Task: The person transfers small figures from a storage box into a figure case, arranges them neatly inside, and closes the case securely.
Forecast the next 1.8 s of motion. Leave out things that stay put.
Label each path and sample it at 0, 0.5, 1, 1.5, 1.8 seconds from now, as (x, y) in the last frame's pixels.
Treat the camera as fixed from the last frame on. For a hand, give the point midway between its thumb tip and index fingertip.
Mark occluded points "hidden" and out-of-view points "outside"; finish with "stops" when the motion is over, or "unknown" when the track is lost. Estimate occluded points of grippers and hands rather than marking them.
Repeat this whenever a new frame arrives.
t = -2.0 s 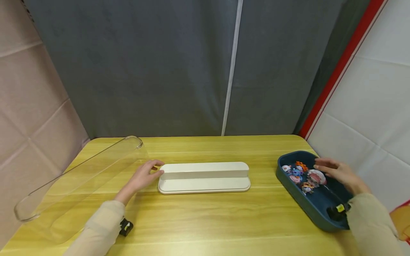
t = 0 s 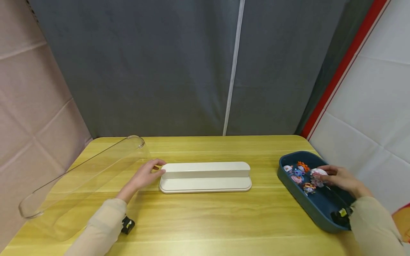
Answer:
pink figure with white hat: (318, 176) (320, 169) (318, 160) (305, 155) (295, 156)
right hand: (320, 174) (323, 166) (322, 156) (308, 151) (296, 152)

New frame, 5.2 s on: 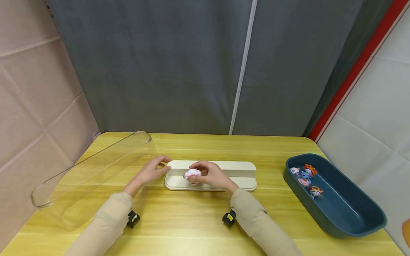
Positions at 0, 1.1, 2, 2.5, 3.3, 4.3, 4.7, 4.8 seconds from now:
pink figure with white hat: (193, 176) (182, 177) stops
right hand: (189, 175) (177, 176) (178, 176) (179, 175) (188, 169) (214, 167) (228, 163) unknown

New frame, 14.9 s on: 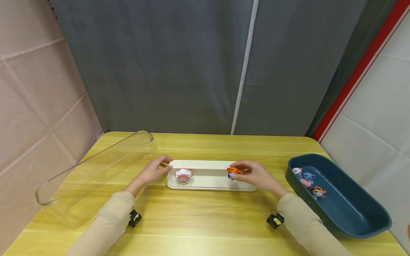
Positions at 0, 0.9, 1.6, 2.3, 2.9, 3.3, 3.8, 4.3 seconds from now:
figure with orange hat: (233, 173) (212, 175) (205, 178) stops
right hand: (232, 173) (210, 176) (202, 178) (200, 180) (201, 178) (202, 177) (211, 171) unknown

